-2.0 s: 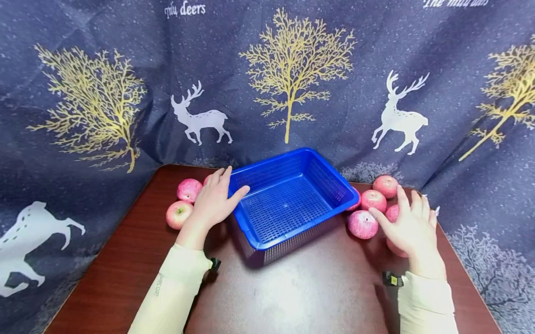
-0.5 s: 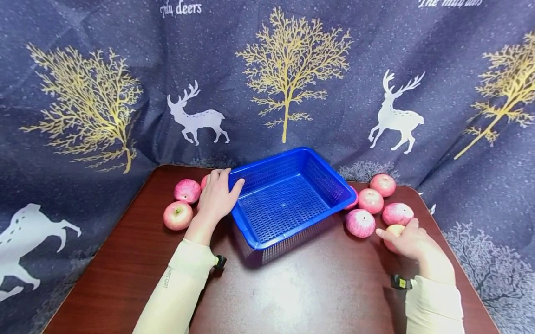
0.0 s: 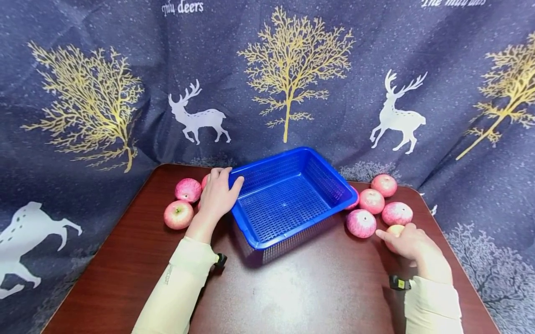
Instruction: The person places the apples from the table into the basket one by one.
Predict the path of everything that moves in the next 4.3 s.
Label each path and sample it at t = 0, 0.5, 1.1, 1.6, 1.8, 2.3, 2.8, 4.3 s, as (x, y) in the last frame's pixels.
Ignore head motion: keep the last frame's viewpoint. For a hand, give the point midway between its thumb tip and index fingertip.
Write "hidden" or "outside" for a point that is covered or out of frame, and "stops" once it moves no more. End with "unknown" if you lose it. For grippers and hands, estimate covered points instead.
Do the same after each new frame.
red-yellow apple: (397, 238) (397, 237) (397, 237) (399, 236) (401, 236) (406, 228) (408, 216) (343, 173)
right hand: (389, 236) (392, 236) (393, 236) (393, 236) (396, 236) (400, 228) (403, 217) (338, 170)

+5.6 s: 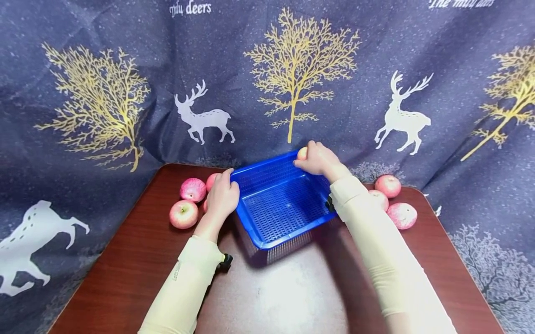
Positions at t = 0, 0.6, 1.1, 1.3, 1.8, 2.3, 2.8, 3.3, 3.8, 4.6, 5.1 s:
red-yellow apple: (306, 157) (306, 159) (302, 164) (301, 168) (301, 171) (299, 174) (299, 175) (301, 175) stops
right hand: (302, 157) (301, 158) (298, 162) (296, 165) (296, 169) (294, 175) (294, 174) (295, 174) (296, 174) (296, 167) (293, 162)

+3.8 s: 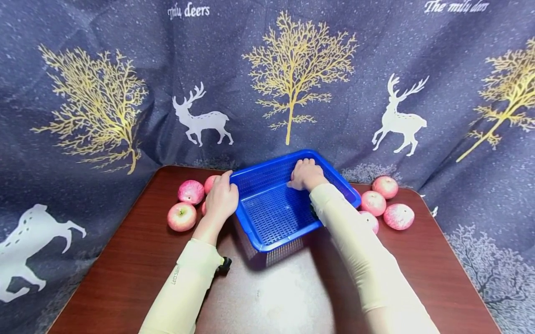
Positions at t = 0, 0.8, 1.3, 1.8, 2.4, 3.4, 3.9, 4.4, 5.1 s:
right hand: (294, 176) (294, 169) (291, 163) (292, 156) (307, 166) (342, 199) (348, 209) (350, 212) (352, 215)

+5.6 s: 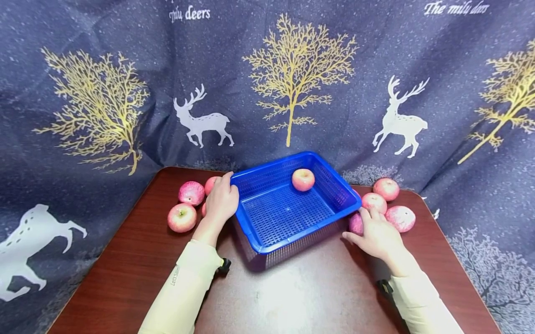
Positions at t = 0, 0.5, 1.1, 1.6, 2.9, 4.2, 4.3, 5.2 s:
mottled pink apple: (362, 225) (361, 225) (360, 226) (357, 227) (366, 226) (360, 198) (358, 195) (334, 183)
right hand: (352, 224) (354, 223) (353, 226) (349, 228) (358, 225) (353, 197) (350, 193) (328, 179)

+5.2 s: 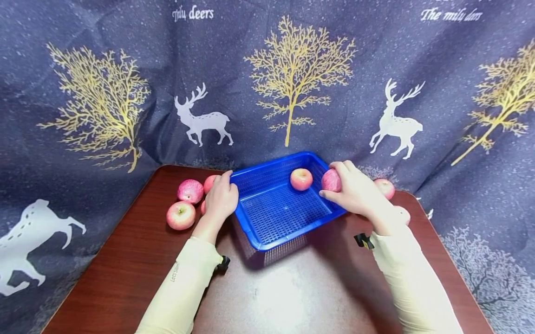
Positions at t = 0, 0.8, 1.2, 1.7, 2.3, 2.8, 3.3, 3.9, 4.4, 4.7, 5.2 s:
mottled pink apple: (333, 182) (313, 168) (304, 166) (295, 166) (287, 166) (283, 170) (282, 174) (282, 178) (280, 183) stops
right hand: (326, 179) (307, 167) (297, 164) (289, 167) (280, 167) (275, 172) (274, 175) (275, 180) (274, 185) stops

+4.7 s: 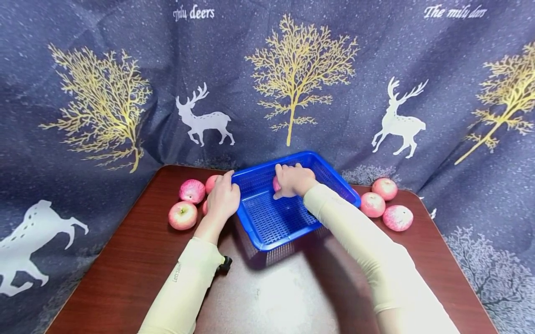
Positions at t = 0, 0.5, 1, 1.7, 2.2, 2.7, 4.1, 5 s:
right hand: (276, 186) (274, 188) (274, 188) (277, 173) (285, 166) (305, 167) (364, 194) (374, 206)

